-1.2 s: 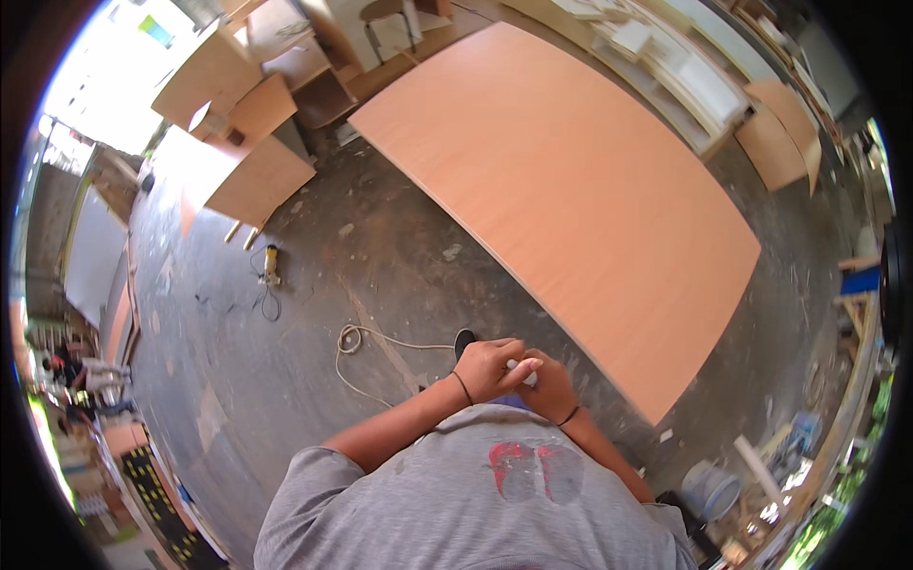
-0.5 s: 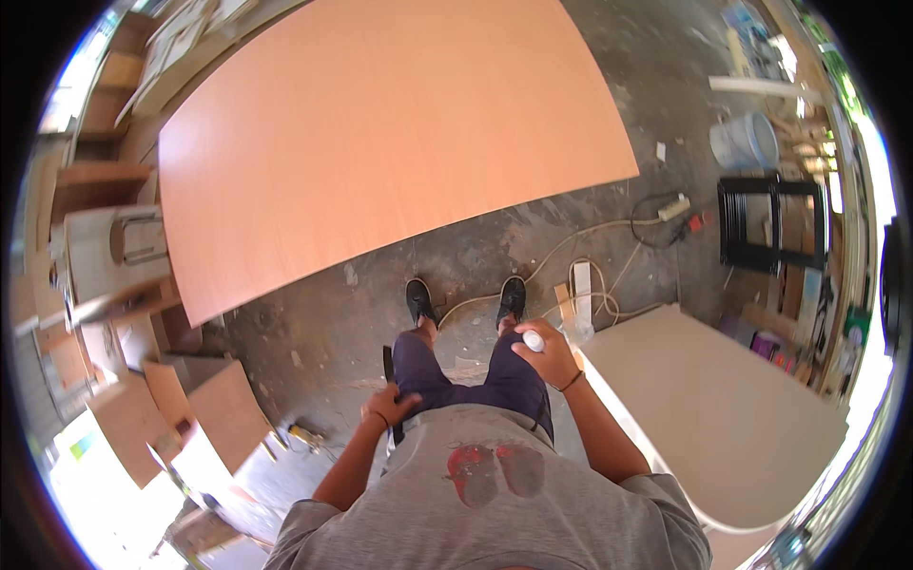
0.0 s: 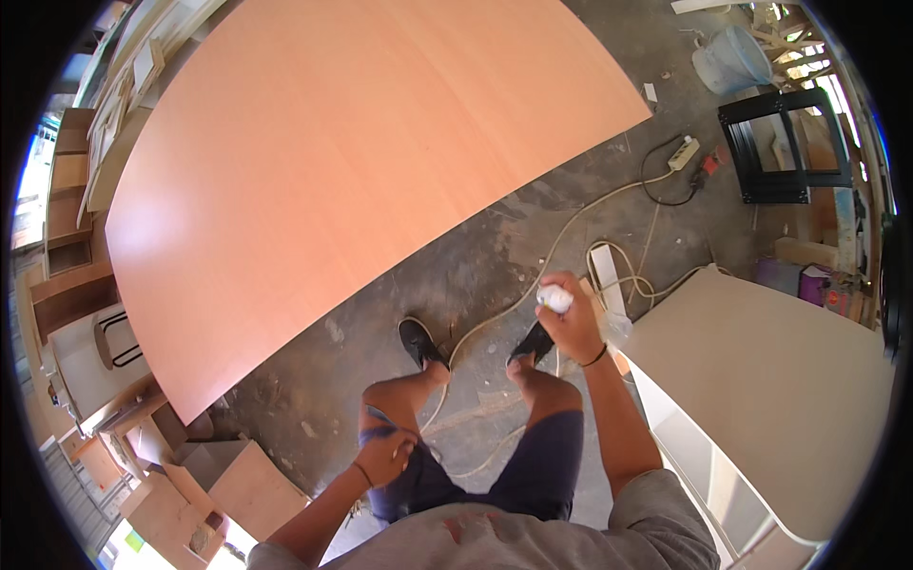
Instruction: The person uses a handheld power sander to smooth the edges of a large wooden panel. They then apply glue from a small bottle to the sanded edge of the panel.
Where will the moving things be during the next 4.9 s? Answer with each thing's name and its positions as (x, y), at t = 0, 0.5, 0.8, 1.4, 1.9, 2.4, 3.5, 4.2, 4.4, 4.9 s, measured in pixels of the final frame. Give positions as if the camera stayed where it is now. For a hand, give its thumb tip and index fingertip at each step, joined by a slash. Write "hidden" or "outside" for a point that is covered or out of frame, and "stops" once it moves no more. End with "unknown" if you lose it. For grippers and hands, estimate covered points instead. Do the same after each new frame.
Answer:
small white glue bottle: (553, 298) (563, 189) (566, 180) (569, 172) (566, 178) (459, 223) (440, 235) (441, 235) (442, 239) (437, 250)
left hand: (406, 447)/(405, 445) (440, 290)/(434, 285) (427, 260)/(421, 250) (470, 194)/(462, 176) (397, 257)/(386, 254) (372, 253)/(362, 243) (379, 256)/(367, 249) stops
right hand: (540, 306)/(544, 282) (549, 203)/(559, 180) (562, 193)/(564, 170) (566, 190)/(568, 165) (562, 194)/(561, 167) (467, 237)/(462, 212) (452, 242)/(444, 219) (445, 246)/(445, 221) (443, 249)/(446, 230) (437, 257)/(438, 242)

